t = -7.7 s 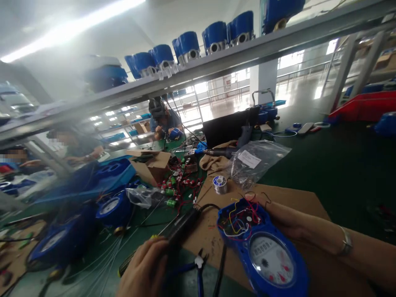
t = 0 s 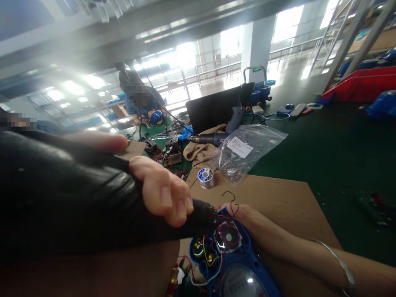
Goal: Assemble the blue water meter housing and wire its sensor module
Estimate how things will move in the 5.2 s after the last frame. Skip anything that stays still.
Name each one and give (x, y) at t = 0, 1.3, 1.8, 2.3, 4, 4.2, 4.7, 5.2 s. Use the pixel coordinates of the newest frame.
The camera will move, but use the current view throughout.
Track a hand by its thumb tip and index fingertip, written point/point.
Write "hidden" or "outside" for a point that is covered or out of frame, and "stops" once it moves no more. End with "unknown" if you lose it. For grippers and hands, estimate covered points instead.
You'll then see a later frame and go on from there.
blue water meter housing: (235, 260) (235, 270) (251, 294) (246, 289) (248, 249) (242, 251) (254, 280) (258, 277)
water meter body with white dial: (241, 283) outside outside outside (256, 272) (256, 276) outside outside
black electric screwdriver: hidden (127, 156) (137, 211) (158, 238) hidden hidden (119, 274) (119, 274)
black module with colored wires: (227, 236) (227, 234) (232, 236) (234, 235) hidden (191, 204) (244, 200) (261, 194)
right hand: (225, 206)/(228, 227) (225, 205)/(225, 227) (232, 208)/(235, 226) (236, 207)/(237, 226) (238, 201)/(234, 226) (237, 202)/(234, 226) (237, 220)/(223, 178) (254, 206)/(254, 189)

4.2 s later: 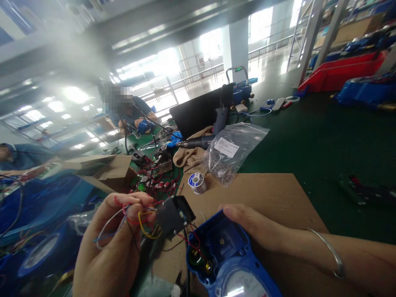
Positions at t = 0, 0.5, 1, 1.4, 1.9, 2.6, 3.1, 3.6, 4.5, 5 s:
blue water meter housing: (226, 260) (239, 290) (246, 284) (226, 288) (224, 288) (225, 291) outside outside outside (215, 293)
water meter body with white dial: (241, 285) outside outside outside outside outside outside outside outside outside
black module with colored wires: (174, 216) (226, 205) (248, 194) (263, 182) (259, 190) stops
green battery with red and black wires: (199, 257) hidden hidden hidden (202, 265) (198, 268) (195, 255) (191, 266) (185, 261) (184, 270)
left hand: (147, 206)/(137, 209) (210, 196)/(208, 195) (234, 280)/(237, 263) (211, 283)/(218, 273) (190, 255)/(197, 241) (195, 243)/(203, 248) (205, 244)/(208, 252) (178, 255)/(193, 238) (184, 258)/(193, 236) (183, 255)/(197, 241)
right hand: (223, 206)/(225, 230) (223, 225)/(208, 183) (242, 207)/(241, 188) (257, 188)/(259, 175) (299, 232)/(295, 220) outside/(197, 225) (211, 287)/(204, 245) (189, 259)/(202, 263) (190, 262)/(198, 269) (184, 262)/(210, 274)

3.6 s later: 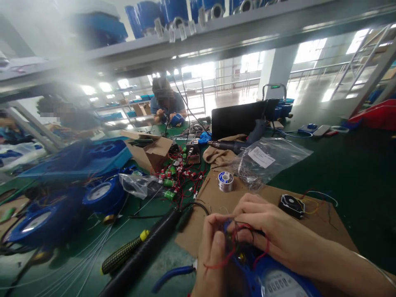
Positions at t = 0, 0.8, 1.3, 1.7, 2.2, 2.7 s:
blue water meter housing: (263, 271) (261, 273) (259, 264) (267, 266) (273, 259) (278, 253)
green battery with red and black wires: (233, 239) (231, 232) (237, 236) (240, 234) (249, 202) (201, 182)
right hand: (234, 232)/(242, 240) (236, 234)/(241, 243) (245, 226)/(254, 250) (246, 216)/(256, 241) (265, 171)/(264, 197) (191, 153)/(202, 165)

